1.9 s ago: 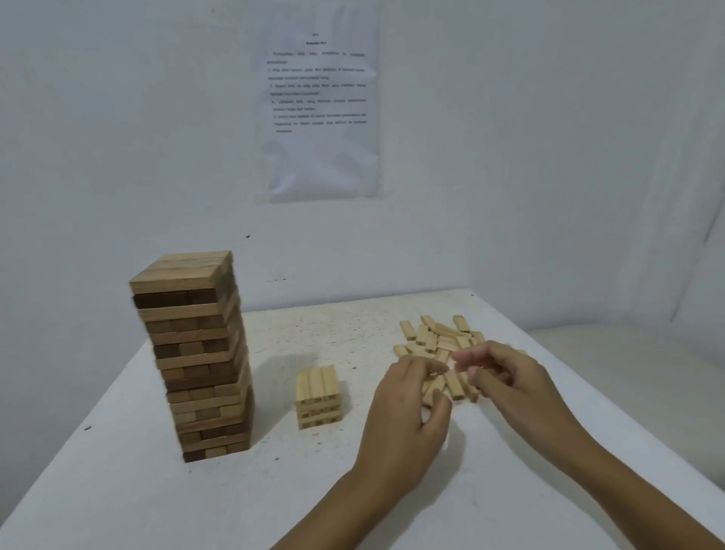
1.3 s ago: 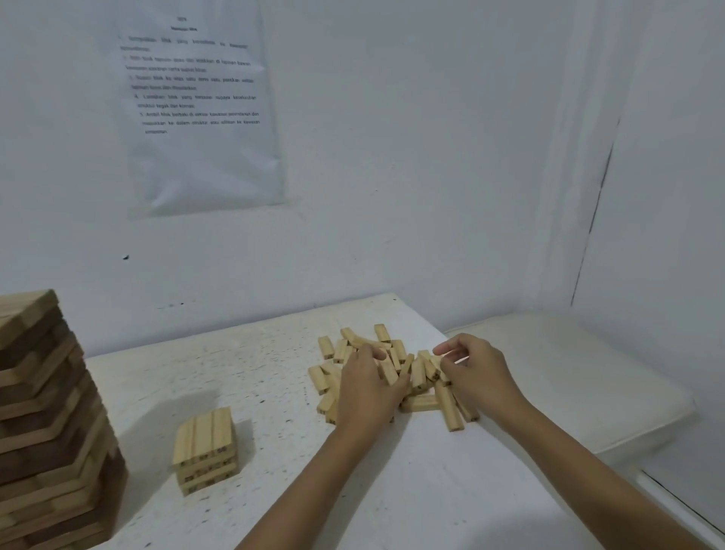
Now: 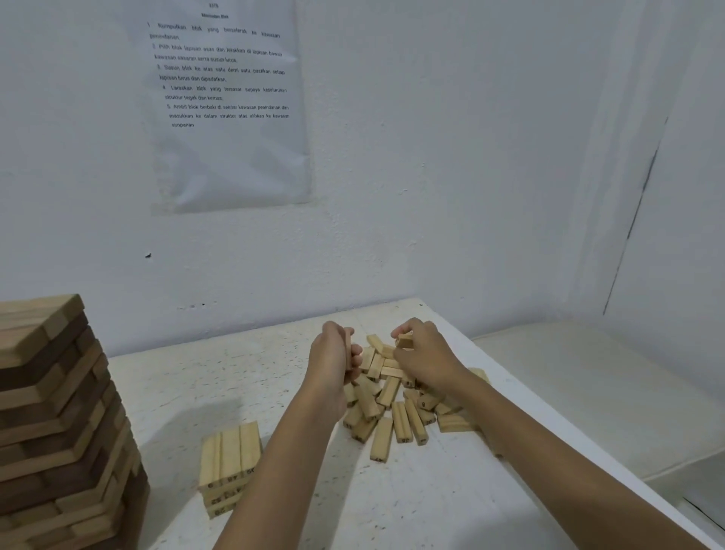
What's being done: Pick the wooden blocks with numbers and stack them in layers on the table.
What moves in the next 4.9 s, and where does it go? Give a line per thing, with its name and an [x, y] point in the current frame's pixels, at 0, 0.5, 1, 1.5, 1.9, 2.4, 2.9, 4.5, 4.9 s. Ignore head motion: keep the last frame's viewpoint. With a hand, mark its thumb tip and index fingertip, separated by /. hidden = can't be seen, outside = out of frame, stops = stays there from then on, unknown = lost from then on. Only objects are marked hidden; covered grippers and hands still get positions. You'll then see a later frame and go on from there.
light wooden numbered block: [348, 349] [358, 349] [353, 340] [265, 507] outside outside outside outside outside
light wooden numbered block: hidden [390, 351] [389, 344] [310, 469] outside outside outside outside outside
light wooden numbered block: [406, 339] [405, 338] [407, 332] [332, 452] [308, 549] [327, 532] outside outside outside
left hand: [339, 337]/[356, 332] [358, 328]/[367, 325] [349, 323]/[350, 318] [263, 493]/[264, 454] outside/[251, 546] outside/[242, 540] outside/[245, 515] outside/[206, 535] outside/[250, 548]
right hand: [401, 347]/[394, 336] [386, 357]/[390, 344] [379, 329]/[389, 343] [311, 452]/[320, 471] [283, 544]/outside [317, 521]/[322, 518] outside/[300, 526] outside/[309, 501] outside/[270, 522]

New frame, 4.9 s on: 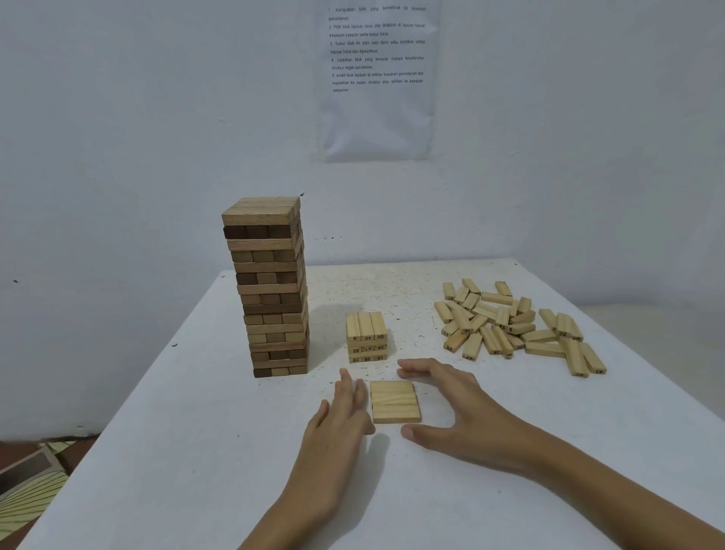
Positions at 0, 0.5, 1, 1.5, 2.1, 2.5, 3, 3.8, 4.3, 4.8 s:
light wooden numbered block: [397, 414] [392, 410] [373, 324] [369, 323] [366, 327] stops
light wooden numbered block: [394, 400] [392, 397] [373, 315] [368, 314] [365, 319] stops
light wooden numbered block: [392, 388] [392, 383] [373, 305] [367, 307] stops
left hand: [376, 420]/[378, 380] [379, 442]/[390, 392] [329, 290]/[350, 279] [339, 299]/[373, 302] [331, 298]/[360, 291] [336, 301]/[365, 305] [338, 301]/[365, 300] [347, 299]/[353, 291] [419, 326]/[426, 299] [506, 328]/[507, 319]
right hand: [401, 427]/[396, 362] [394, 423]/[390, 366] [372, 338]/[377, 285] [370, 334]/[372, 286] [367, 338]/[366, 292] [381, 337]/[391, 296] [377, 330]/[382, 296] [377, 326]/[384, 291] [435, 301]/[420, 296] [574, 319]/[554, 311]

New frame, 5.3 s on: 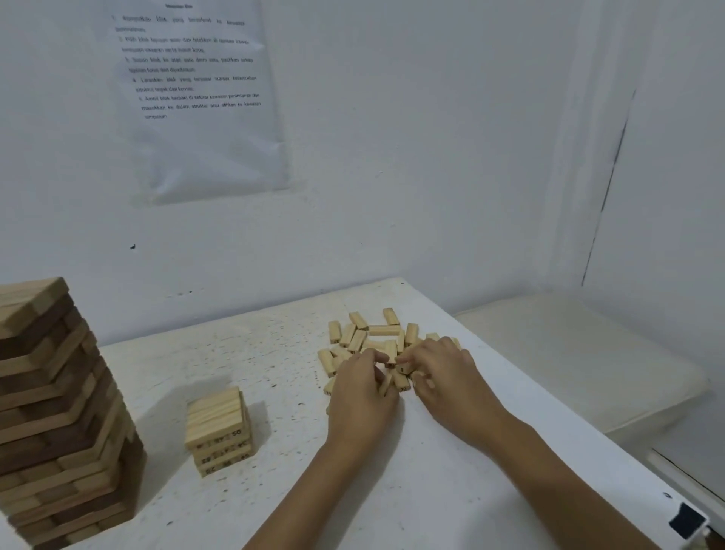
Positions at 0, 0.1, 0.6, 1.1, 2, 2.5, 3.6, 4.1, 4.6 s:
light wooden numbered block: [386, 383] [381, 373] [356, 363] [353, 361] [332, 409] [245, 512] [248, 549] stops
light wooden numbered block: hidden hidden hidden hidden [369, 372] [289, 496] [275, 542] stops
light wooden numbered block: [408, 367] [409, 366] hidden hidden [395, 368] [329, 443] [302, 520] [293, 519] [291, 523]
left hand: [394, 371]/[392, 356] [387, 360]/[386, 351] [345, 342]/[353, 343] [345, 347]/[358, 344] [339, 382]/[345, 370] [238, 486]/[254, 458] [251, 539]/[261, 506] outside/[250, 493] outside/[253, 497]
right hand: [416, 368]/[393, 356] [408, 365]/[390, 353] [407, 337]/[398, 335] [395, 354]/[395, 341] [350, 372]/[352, 351] [277, 454]/[279, 440] [279, 505]/[269, 489] outside/[262, 482] outside/[269, 487]

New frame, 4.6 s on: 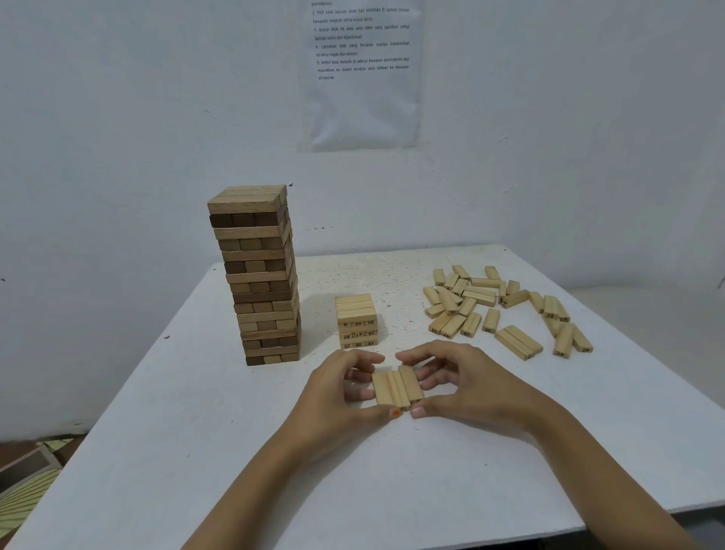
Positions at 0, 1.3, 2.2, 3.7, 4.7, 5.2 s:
light wooden numbered block: [383, 389] [379, 378] [357, 308] [343, 301] stops
light wooden numbered block: [398, 389] [393, 379] [371, 308] [356, 299] stops
light wooden numbered block: [411, 383] [408, 379] [386, 308] [369, 299] stops
left hand: [400, 410]/[389, 357] [393, 398]/[375, 350] [365, 326]/[352, 300] [341, 311]/[336, 286] [337, 316]/[325, 289] [335, 313]/[332, 292]
right hand: [409, 415]/[396, 358] [397, 401]/[391, 347] [376, 329]/[372, 282] [359, 320]/[355, 275] [370, 328]/[381, 281] [370, 310]/[373, 280]

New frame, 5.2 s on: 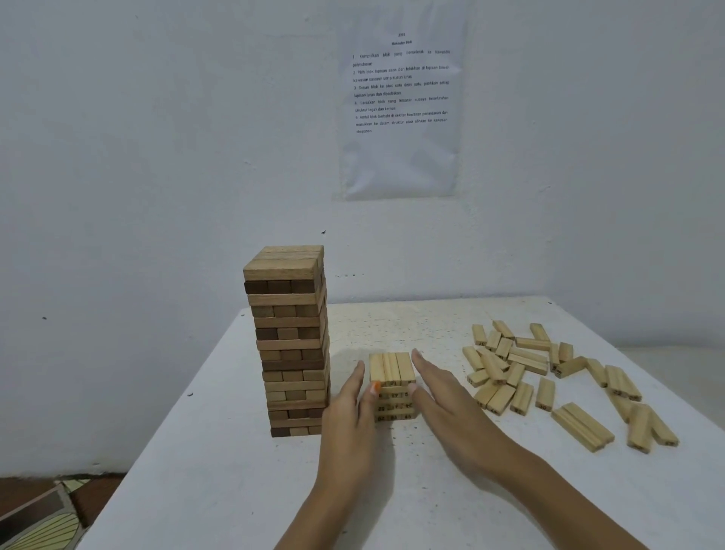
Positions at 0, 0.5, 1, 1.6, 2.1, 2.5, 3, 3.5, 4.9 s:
light wooden numbered block: [577, 430] [577, 430] [577, 430] [577, 430] [577, 430] [577, 430] [577, 430] [577, 430] [552, 397]
left hand: [369, 382]/[366, 355] [375, 383]/[372, 353] [375, 384]/[371, 352] [371, 382]/[368, 353] [372, 383]/[372, 352] [373, 386]/[376, 356] [367, 381]/[360, 347] [460, 372]/[470, 360] [577, 409]/[581, 372]
right hand: [409, 380]/[411, 343] [406, 374]/[400, 361] [408, 386]/[407, 350] [407, 382]/[396, 362] [407, 382]/[396, 366] [407, 383]/[398, 358] [430, 377]/[422, 335] [485, 364]/[462, 363] [600, 382]/[605, 366]

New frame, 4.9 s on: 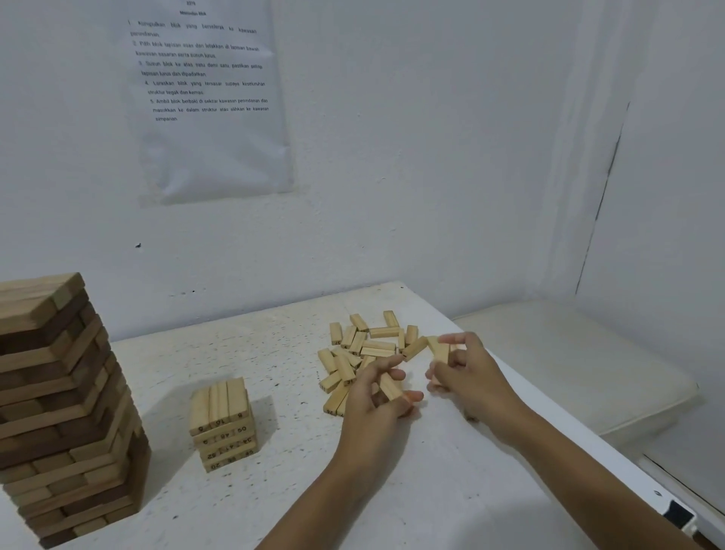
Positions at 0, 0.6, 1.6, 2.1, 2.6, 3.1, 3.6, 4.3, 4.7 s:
light wooden numbered block: [392, 388] hidden [276, 509] [274, 520] [288, 498] [286, 529] [286, 547] [291, 529] [291, 531]
light wooden numbered block: hidden hidden [313, 495] [308, 502] [308, 502] [293, 520] [268, 534] [285, 513] [287, 512]
light wooden numbered block: [441, 354] hidden [334, 464] [338, 475] [341, 485] [307, 500] [271, 512] [282, 495] [283, 495]
left hand: [411, 395]/[412, 358] [393, 391]/[414, 375] [276, 490]/[272, 476] [270, 500]/[262, 486] [269, 483]/[270, 468] [273, 507]/[251, 514] [278, 543]/[233, 523] outside/[248, 467] unknown
right hand: [431, 362]/[434, 346] [413, 350]/[410, 337] [298, 471]/[299, 463] [341, 443]/[336, 452] [339, 459]/[335, 450] outside/[279, 471] outside/[265, 462] [317, 528]/[338, 524] [316, 520]/[342, 519]

